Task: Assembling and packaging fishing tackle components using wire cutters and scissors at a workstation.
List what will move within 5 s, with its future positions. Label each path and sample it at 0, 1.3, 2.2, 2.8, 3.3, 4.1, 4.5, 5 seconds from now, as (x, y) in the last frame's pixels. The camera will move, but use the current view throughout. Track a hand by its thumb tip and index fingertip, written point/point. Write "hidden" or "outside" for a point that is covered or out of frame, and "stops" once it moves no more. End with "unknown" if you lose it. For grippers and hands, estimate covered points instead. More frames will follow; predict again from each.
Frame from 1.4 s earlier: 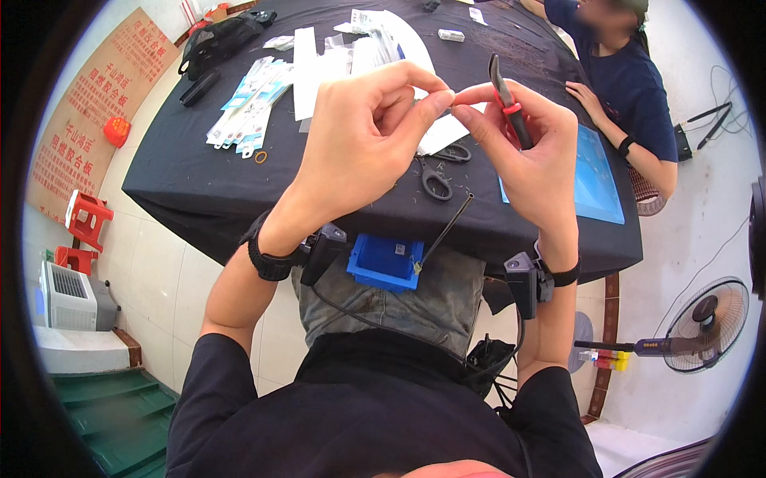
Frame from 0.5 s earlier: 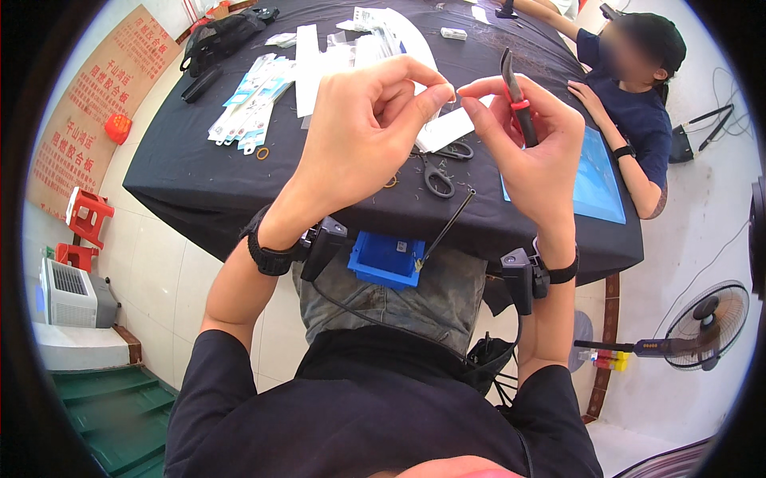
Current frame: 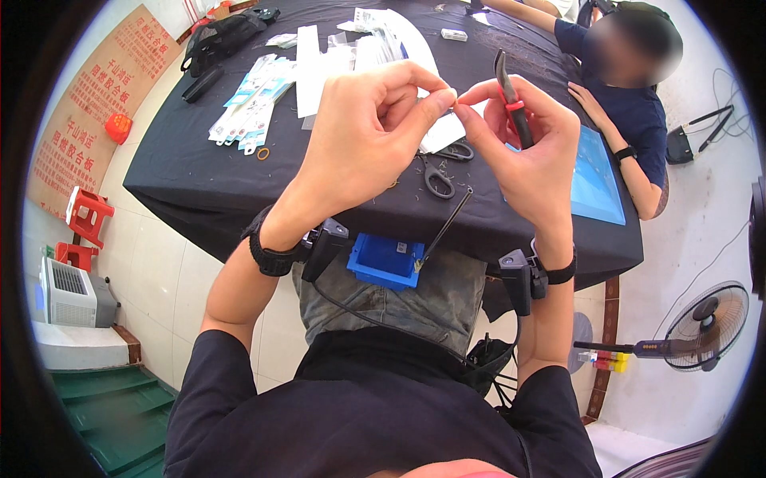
red and black handled pliers: (515, 105) (503, 103) (509, 88) (501, 86) (506, 88) (507, 114) (506, 115) (501, 121)
small fishing hook with line: (456, 99) (459, 103) (466, 102) (458, 101) (461, 105) (461, 91) (463, 89) (469, 90)
left hand: (445, 100)/(439, 98) (447, 105)/(439, 104) (452, 125)/(452, 109) (446, 116)/(447, 110) (446, 114)/(450, 111) (447, 104)/(458, 118) stops
right hand: (462, 113)/(470, 104) (465, 115)/(470, 106) (468, 101)/(465, 101) (462, 102)/(458, 102) (466, 101)/(462, 101) (485, 108)/(504, 103) (487, 110)/(501, 102) (479, 119)/(486, 106)

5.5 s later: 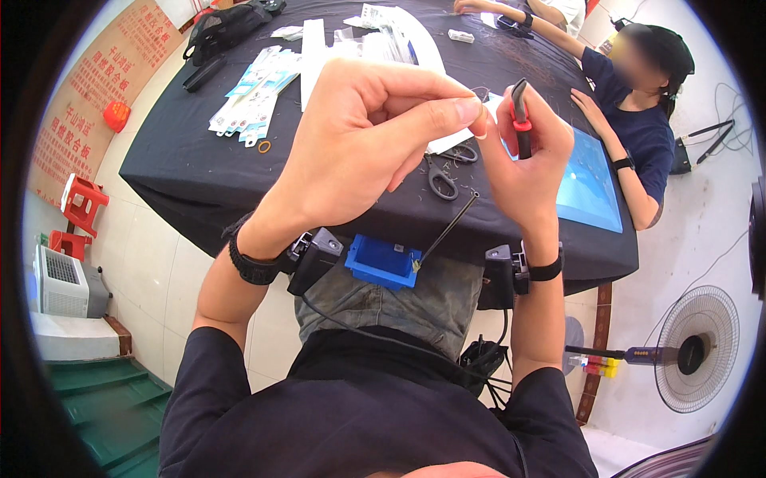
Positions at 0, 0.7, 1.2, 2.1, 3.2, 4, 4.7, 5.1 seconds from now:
red and black handled pliers: (522, 122) (533, 145) (529, 148) (514, 140) (492, 137) (474, 131) (473, 123) (481, 110)
small fishing hook with line: (481, 93) (513, 137) (519, 143) (502, 124) (481, 96) (483, 77) (474, 68) (456, 59)
left hand: (469, 104)/(477, 121) (483, 139)/(495, 155) (484, 150)/(501, 155) (476, 136)/(487, 140) (452, 83)/(434, 108) (456, 71)/(369, 110) (445, 69)/(398, 91) (441, 71)/(430, 72)
right hand: (477, 112)/(502, 122) (498, 108)/(521, 130) (492, 106)/(521, 132) (472, 121)/(493, 123) (429, 153)/(484, 167) (422, 174)/(477, 167) (420, 148)/(469, 154) (442, 124)/(476, 144)

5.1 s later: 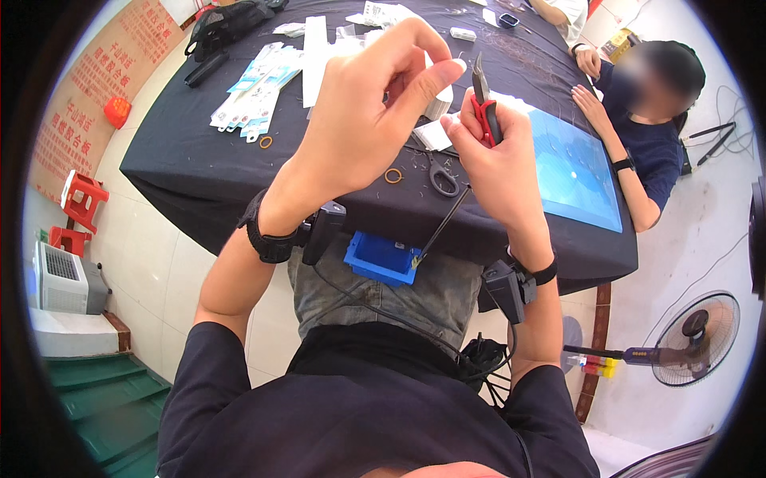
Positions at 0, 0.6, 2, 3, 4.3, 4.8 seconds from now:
red and black handled pliers: (485, 108) (478, 109) (522, 124) (501, 130) stops
black scissors: (438, 167) (438, 167) (438, 167) (447, 169) (467, 86) (469, 80)
small fishing hook with line: (461, 56) (462, 70) hidden hidden (434, 66) (451, 60)
left hand: (446, 67)/(435, 69) (451, 86)/(444, 87) (430, 78)/(427, 90) (415, 69)/(423, 87) (423, 66)/(433, 84) (442, 68)/(453, 81)
right hand: (445, 120)/(479, 141) (448, 123)/(462, 133) (513, 130)/(536, 120) (459, 182)/(468, 169) (460, 113)/(483, 99) (458, 116)/(490, 96)

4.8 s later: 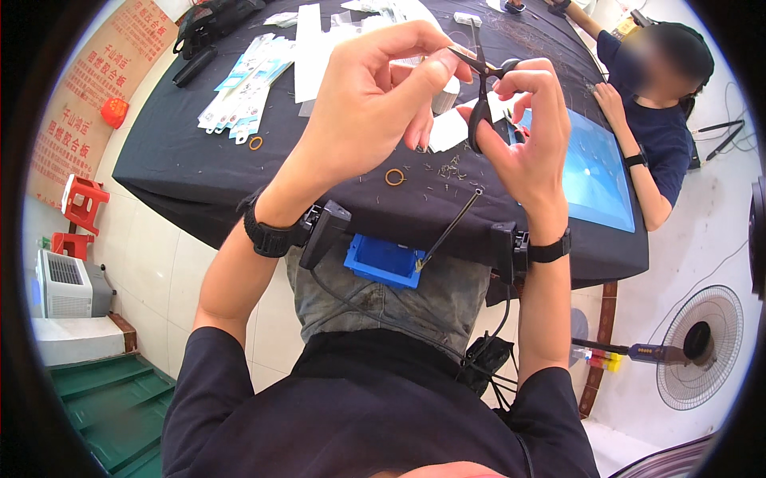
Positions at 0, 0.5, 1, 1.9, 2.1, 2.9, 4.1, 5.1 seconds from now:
black scissors: (485, 74) (494, 75) (492, 75) (489, 72) (491, 73) (490, 72) (501, 77) (468, 96)
left hand: (449, 57)/(461, 72) (453, 69)/(467, 71) (452, 65)/(465, 72) (454, 60)/(466, 76) (454, 59)/(466, 75) (452, 55)/(462, 73) (449, 49)/(454, 77) (381, 6)/(418, 51)
right hand: (467, 111)/(503, 90) (458, 112)/(512, 88) (458, 109)/(508, 91) (457, 107)/(504, 91) (458, 109)/(505, 92) (451, 108)/(513, 93) (472, 103)/(523, 93) (445, 120)/(464, 82)

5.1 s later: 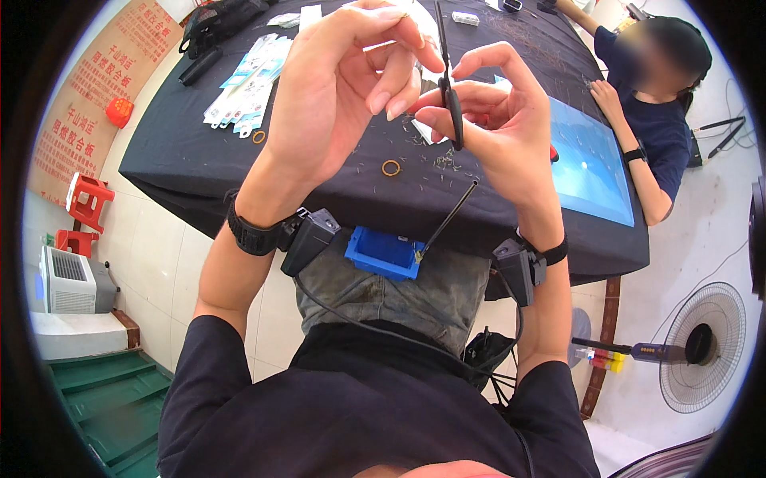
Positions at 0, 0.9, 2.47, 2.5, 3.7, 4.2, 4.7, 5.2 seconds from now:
black scissors: (448, 84) (469, 85) (522, 61) (522, 62) (507, 67) (504, 68) (496, 64) (497, 64)
left hand: (369, 7)/(403, 46) (393, 11)/(426, 52) (470, 104)/(450, 72) (469, 103)/(449, 71) (457, 89)/(433, 58) (459, 85)/(430, 63) (454, 90)/(436, 69) (453, 94)/(453, 71)
right hand: (435, 111)/(452, 75) (442, 116)/(474, 82) (486, 86)/(523, 83) (485, 85)/(522, 82) (475, 85)/(513, 70) (467, 85)/(508, 77) (472, 82)/(522, 86) (474, 84)/(523, 86)

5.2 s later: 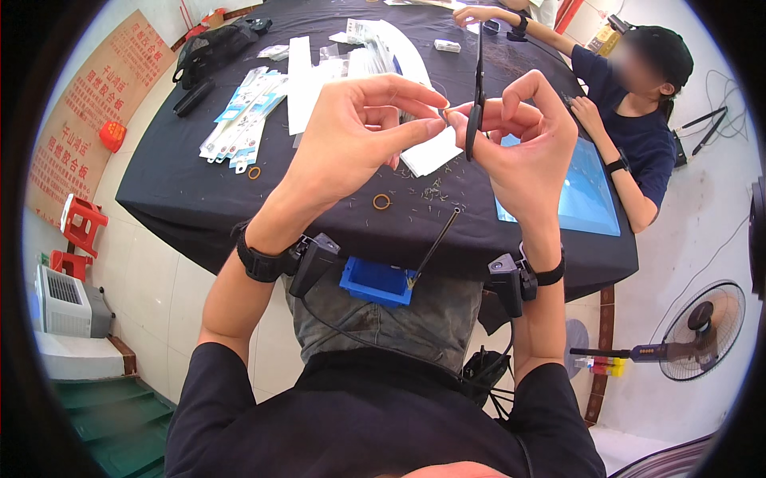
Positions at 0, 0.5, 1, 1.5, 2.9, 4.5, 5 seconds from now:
black scissors: (478, 98) (492, 94) (466, 109) (461, 109) stops
small fishing hook with line: (444, 116) (445, 108) (445, 94) stops
left hand: (437, 129)/(436, 107) (436, 120)/(443, 99) (432, 106)/(443, 85) (426, 105)/(440, 87) (421, 106)/(433, 88) stops
right hand: (457, 118)/(502, 117) (461, 116)/(502, 107) (433, 153)/(485, 116) (433, 153)/(484, 109) (448, 141)/(491, 119) (440, 145)/(486, 109) (433, 149)/(482, 110)

